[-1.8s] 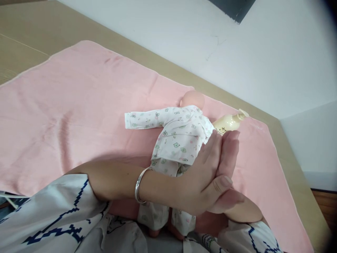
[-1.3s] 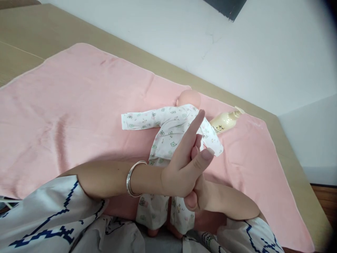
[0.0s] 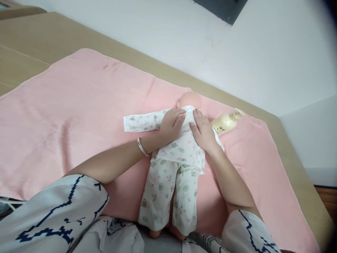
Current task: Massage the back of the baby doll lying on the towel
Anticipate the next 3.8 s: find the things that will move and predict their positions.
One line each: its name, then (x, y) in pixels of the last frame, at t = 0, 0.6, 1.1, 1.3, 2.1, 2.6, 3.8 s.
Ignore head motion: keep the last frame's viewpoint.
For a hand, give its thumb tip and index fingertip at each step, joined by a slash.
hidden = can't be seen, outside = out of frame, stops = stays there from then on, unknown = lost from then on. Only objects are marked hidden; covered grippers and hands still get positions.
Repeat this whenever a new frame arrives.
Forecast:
left hand: (183, 114)/(187, 114) (182, 119)/(181, 112) (178, 119)/(180, 110) (178, 119)/(181, 112) (182, 119)/(180, 110) (185, 126)/(184, 115) (186, 124)/(185, 114)
right hand: (190, 123)/(191, 110) (190, 124)/(194, 113) (186, 126)/(190, 114) (185, 130)/(182, 119) (189, 125)/(193, 116) (190, 123)/(193, 113) (190, 126)/(191, 118)

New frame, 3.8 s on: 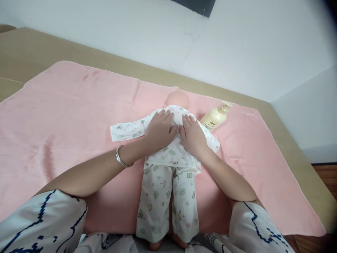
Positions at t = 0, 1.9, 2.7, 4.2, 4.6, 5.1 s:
left hand: (175, 125)/(174, 114) (172, 117)/(171, 117) (173, 123)/(170, 112) (178, 131)/(173, 116) (174, 124)/(170, 111) (173, 124)/(173, 120)

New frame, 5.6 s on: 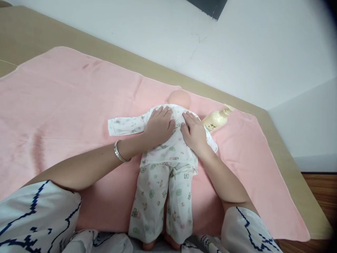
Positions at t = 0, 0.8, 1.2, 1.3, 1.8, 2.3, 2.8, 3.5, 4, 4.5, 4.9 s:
left hand: (172, 120)/(172, 111) (172, 121)/(172, 112) (179, 135)/(179, 122) (178, 131)/(179, 120) (177, 133)/(179, 120) (173, 120)/(174, 110) (174, 123)/(174, 113) (176, 128)/(174, 114) (173, 119)/(171, 109) (178, 127)/(174, 113) (175, 124)/(172, 111)
right hand: (183, 124)/(181, 113) (180, 132)/(180, 119) (187, 121)/(184, 112) (185, 124)/(183, 113) (183, 120)/(187, 110) (179, 132)/(181, 120) (179, 124)/(183, 112) (178, 128)/(180, 117) (174, 134)/(174, 121) (181, 124)/(185, 114) (179, 126)/(183, 114)

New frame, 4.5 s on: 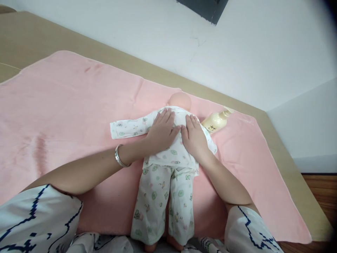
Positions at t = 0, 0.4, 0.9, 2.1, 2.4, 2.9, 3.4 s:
left hand: (179, 129)/(175, 115) (176, 126)/(173, 113) (172, 123)/(174, 115) (176, 134)/(180, 122) (204, 124)/(207, 118) (209, 91)/(218, 97) (208, 94)/(216, 104)
right hand: (182, 126)/(186, 116) (180, 128)/(184, 117) (185, 126)/(187, 111) (217, 115)/(216, 98) (232, 111)/(230, 97) (225, 116)/(219, 107) (225, 116)/(220, 108)

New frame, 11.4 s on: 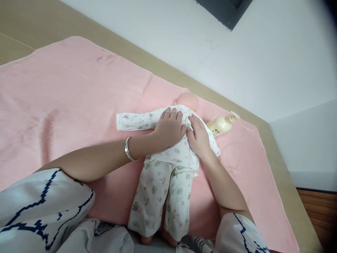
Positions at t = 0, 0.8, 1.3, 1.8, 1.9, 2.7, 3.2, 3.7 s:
left hand: (184, 125)/(180, 112) (184, 127)/(182, 115) (183, 124)/(184, 112) (184, 131)/(185, 117) (184, 132)/(185, 119) (184, 128)/(187, 115) stops
right hand: (188, 128)/(186, 117) (189, 130)/(186, 121) (188, 129)/(187, 120) (190, 130)/(187, 120) (191, 130)/(187, 120) (189, 129)/(187, 116) (187, 131)/(186, 117) (186, 135)/(186, 119)

